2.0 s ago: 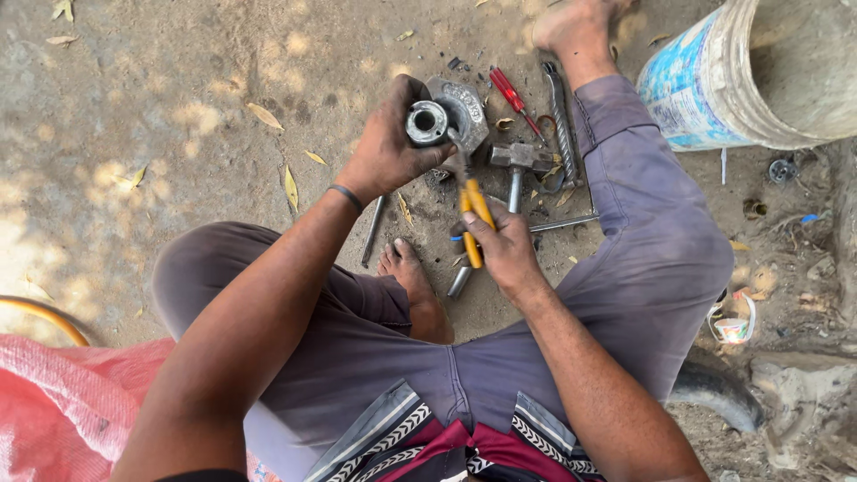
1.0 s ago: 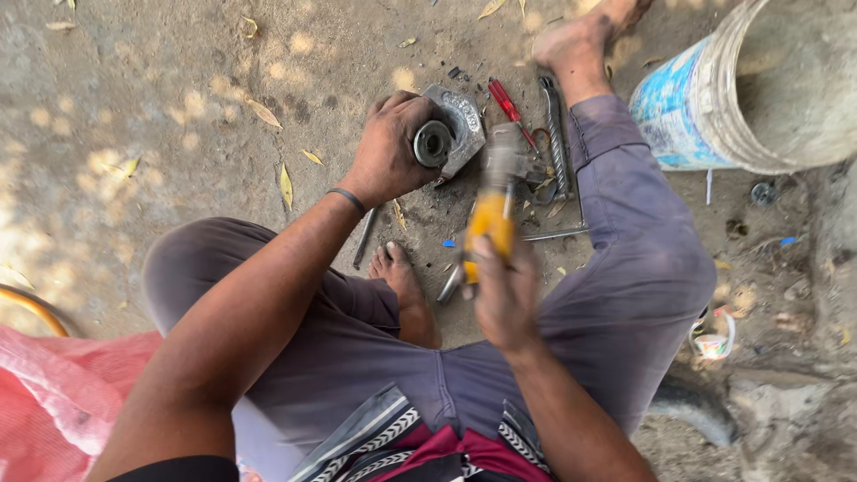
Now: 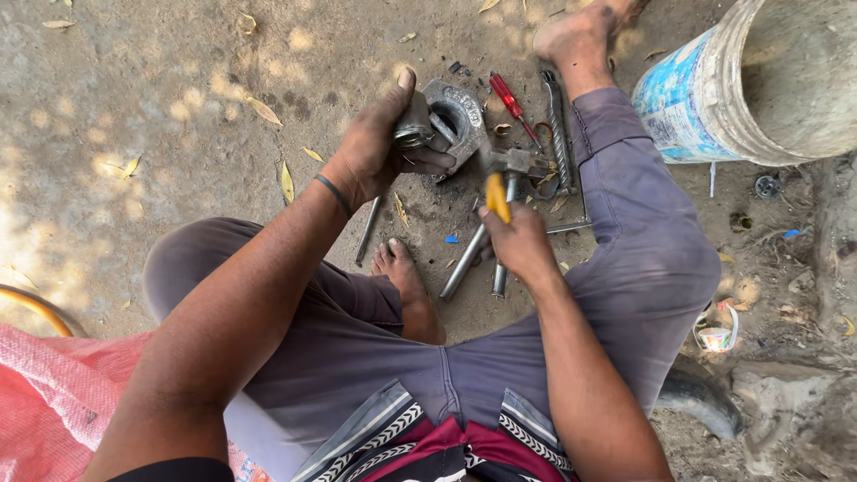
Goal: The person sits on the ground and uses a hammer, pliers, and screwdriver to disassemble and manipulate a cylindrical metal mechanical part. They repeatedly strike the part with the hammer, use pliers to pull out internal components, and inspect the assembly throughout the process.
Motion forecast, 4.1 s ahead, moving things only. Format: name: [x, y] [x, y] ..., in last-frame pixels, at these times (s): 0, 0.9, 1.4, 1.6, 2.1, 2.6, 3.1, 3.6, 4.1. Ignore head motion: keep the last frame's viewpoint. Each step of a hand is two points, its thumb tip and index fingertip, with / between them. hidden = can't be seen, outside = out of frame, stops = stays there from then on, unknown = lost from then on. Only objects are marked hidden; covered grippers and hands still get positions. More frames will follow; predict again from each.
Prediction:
cylindrical metal housing: [412, 120] [483, 154] [482, 102] hidden hidden hidden [494, 125] [499, 137] [463, 113]
yellow-handled pliers: [495, 190] [410, 198] stops
left hand: [405, 79]/[427, 109] [497, 154]/[466, 128] [455, 91]/[427, 61] [448, 83]/[426, 54] [463, 103]/[441, 78] [453, 99]/[435, 76] [435, 75]/[416, 58] [444, 80]/[423, 63] [477, 146]/[452, 106]
right hand: [483, 213]/[486, 221] [465, 174]/[486, 124] [469, 122]/[501, 85] [450, 137]/[469, 112] [443, 158]/[462, 126] [449, 145]/[478, 115] [463, 148]/[483, 112] [462, 145]/[481, 120] [466, 144]/[481, 96]

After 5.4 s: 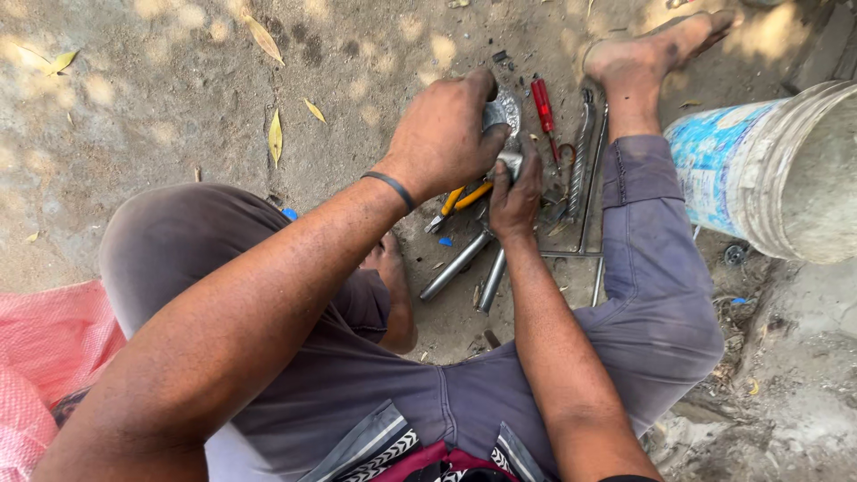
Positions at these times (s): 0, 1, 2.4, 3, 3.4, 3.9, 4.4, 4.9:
cylindrical metal housing: [509, 163] [520, 165] [521, 195] [515, 179] [510, 163] [489, 120] [484, 102] [483, 74]
yellow-handled pliers: [453, 204] [453, 204] [453, 204] [453, 204] [453, 204] [458, 205] [426, 223] [478, 221]
left hand: [497, 130]/[486, 100] [503, 203]/[533, 123] [512, 234]/[552, 165] [526, 233]/[542, 163] [530, 212]/[519, 151] [509, 104]/[502, 104] [487, 68]/[496, 95] [485, 32]/[505, 48]
right hand: [495, 152]/[523, 124] [556, 139]/[516, 122] [554, 206]/[518, 182] [539, 185]/[510, 181] [484, 205]/[484, 193] [460, 225]/[462, 203] [428, 237]/[443, 215] [462, 240]/[450, 217]

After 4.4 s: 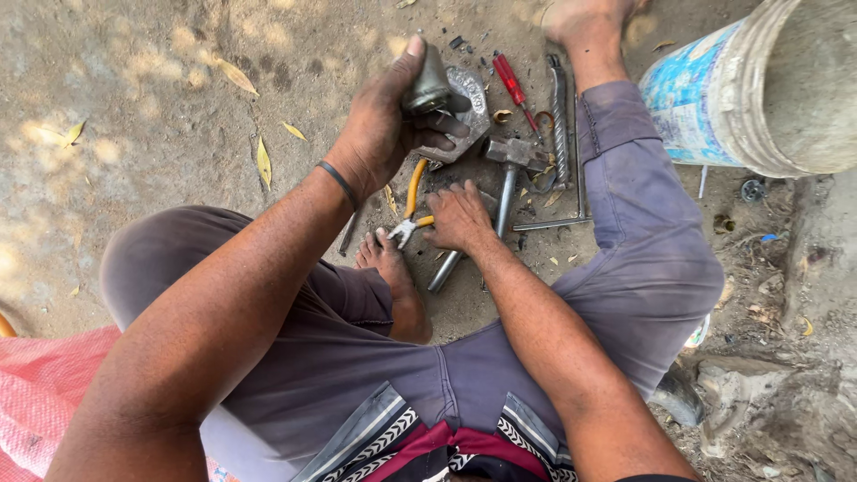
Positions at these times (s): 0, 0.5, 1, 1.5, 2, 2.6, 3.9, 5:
cylindrical metal housing: [424, 80] [405, 50] [401, 63] [395, 66] [402, 82] [429, 87] [421, 112] [421, 111]
yellow-handled pliers: [412, 214] [430, 181] [425, 168] [422, 178] [419, 204] [457, 200] [413, 199] [413, 199]
small steel-handled hammer: [446, 268] [446, 268] [446, 268] [446, 268] [446, 268] [446, 268] [446, 268] [582, 213]
square-headed sledge hammer: [509, 187] [509, 187] [509, 187] [509, 187] [509, 187] [509, 187] [507, 182] [539, 202]
left hand: [413, 45]/[439, 72] [384, 7]/[426, 22] [391, 29]/[434, 54] [426, 37]/[421, 48] [429, 51]/[417, 64] [468, 117]/[448, 62] [424, 125]/[423, 93] [428, 126]/[423, 91]
right hand: [424, 230]/[436, 207] [433, 217]/[421, 198] [450, 198]/[421, 177] [411, 205]/[406, 213] [433, 231]/[418, 242] [437, 225]/[440, 231] [497, 175]/[511, 176] [551, 210]/[515, 214]

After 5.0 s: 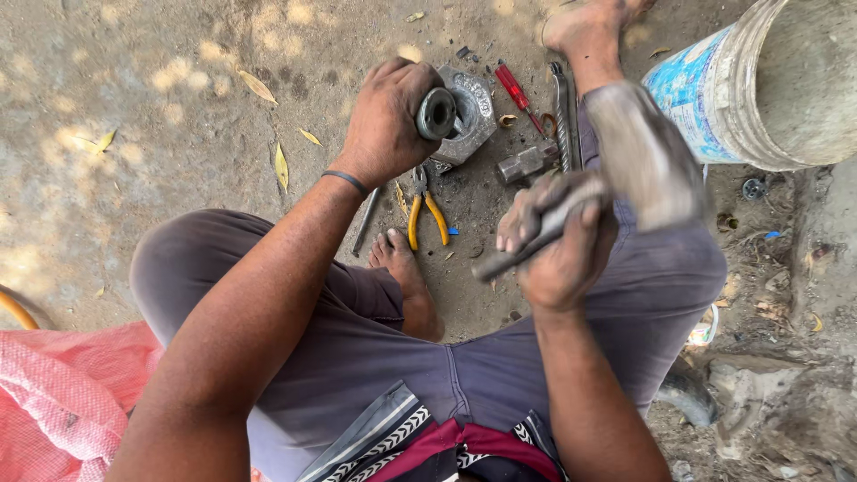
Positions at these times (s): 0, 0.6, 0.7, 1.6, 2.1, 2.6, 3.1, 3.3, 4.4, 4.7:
cylindrical metal housing: [434, 114] [438, 127] [432, 122] [428, 133] [389, 99] [419, 124] [420, 119] [417, 115] stops
small steel-handled hammer: [589, 201] [487, 200] [511, 205] [515, 201] [508, 191] [509, 179] [493, 179] [489, 184] [480, 188] [480, 186]
left hand: [440, 128]/[436, 95] [447, 138]/[450, 107] [443, 140]/[446, 107] [440, 147]/[436, 109] [425, 108]/[405, 96] [412, 68]/[421, 125] [407, 61]/[433, 120] [402, 59]/[447, 119] [393, 49]/[452, 115] [390, 51]/[449, 115]
right hand: [561, 196]/[526, 204] [483, 193]/[469, 220] [502, 202]/[485, 221] [490, 194]/[477, 211] [484, 184]/[476, 207] [486, 177]/[484, 194] [472, 188]/[475, 199] [469, 191]/[470, 204] [462, 196]/[464, 202] [460, 194]/[462, 200]

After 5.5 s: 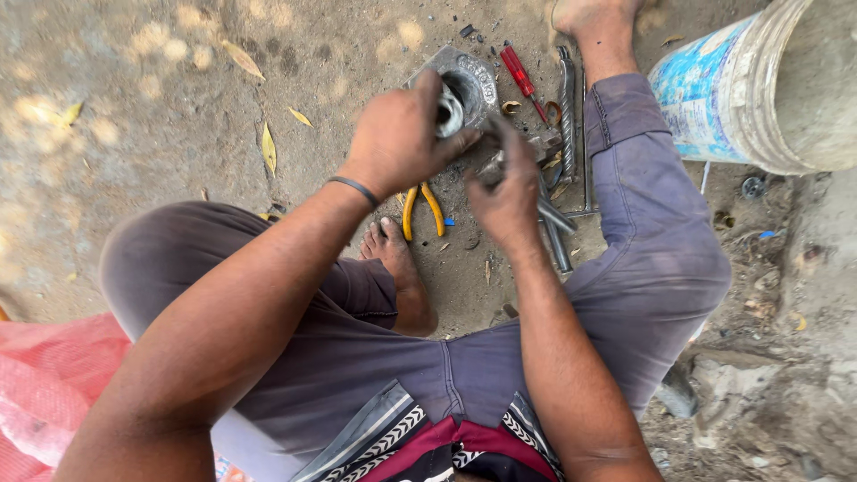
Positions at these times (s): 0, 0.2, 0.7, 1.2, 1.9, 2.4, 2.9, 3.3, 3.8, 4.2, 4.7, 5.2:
cylindrical metal housing: [446, 114] [469, 159] [580, 65] [530, 107] [614, 91] [713, 72] [503, 131] [669, 56] [500, 136] [569, 83] [495, 116] [523, 117]
left hand: [477, 131]/[431, 107] [467, 177]/[452, 138] [479, 106]/[452, 70] [485, 120]/[463, 87] [478, 120]/[460, 95] [478, 120]/[459, 94] [484, 131]/[464, 107] [475, 121]/[456, 96] [480, 129]/[461, 104] [475, 124]/[456, 95] [472, 127]/[451, 101] [461, 129]/[455, 98]
right hand: [472, 175]/[497, 127] [444, 174]/[472, 129] [536, 79]/[603, 47] [515, 101]/[559, 72] [468, 141]/[490, 107] [610, 91]/[679, 64] [495, 126]/[515, 107] [601, 101]/[655, 67] [487, 134]/[513, 104] [542, 97]/[583, 75] [495, 124]/[504, 96] [554, 122]/[521, 84]

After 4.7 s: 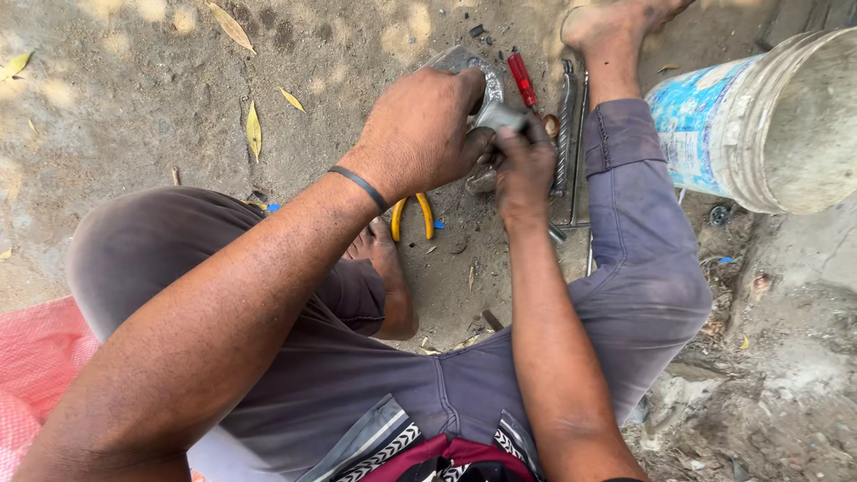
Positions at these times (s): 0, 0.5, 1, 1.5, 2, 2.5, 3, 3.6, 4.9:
cylindrical metal housing: [499, 125] [531, 131] [657, 188] [705, 303] [643, 277] hidden hidden hidden hidden
yellow-handled pliers: [411, 206] [411, 206] [411, 206] [411, 206] [411, 206] [411, 206] [411, 206] [416, 193] [466, 198]
pink inner coil spool: hidden [473, 105] [473, 105] [473, 105] [477, 119] [481, 136] [459, 92] [487, 104] [445, 115]
left hand: [483, 138]/[464, 109] [470, 138]/[468, 105] [433, 155]/[428, 126] [410, 152]/[407, 124] [443, 97]/[457, 87] [479, 171]/[497, 112] [444, 58]/[481, 91] [480, 92]/[515, 60] [464, 108]/[459, 82]
right hand: [500, 133]/[511, 105] [562, 141]/[531, 97] [716, 203]/[699, 160] [693, 280]/[721, 281] [639, 292]/[648, 288] [711, 255]/[709, 249] [414, 228]/[433, 208] [406, 205]/[430, 186] [442, 237]/[434, 196]

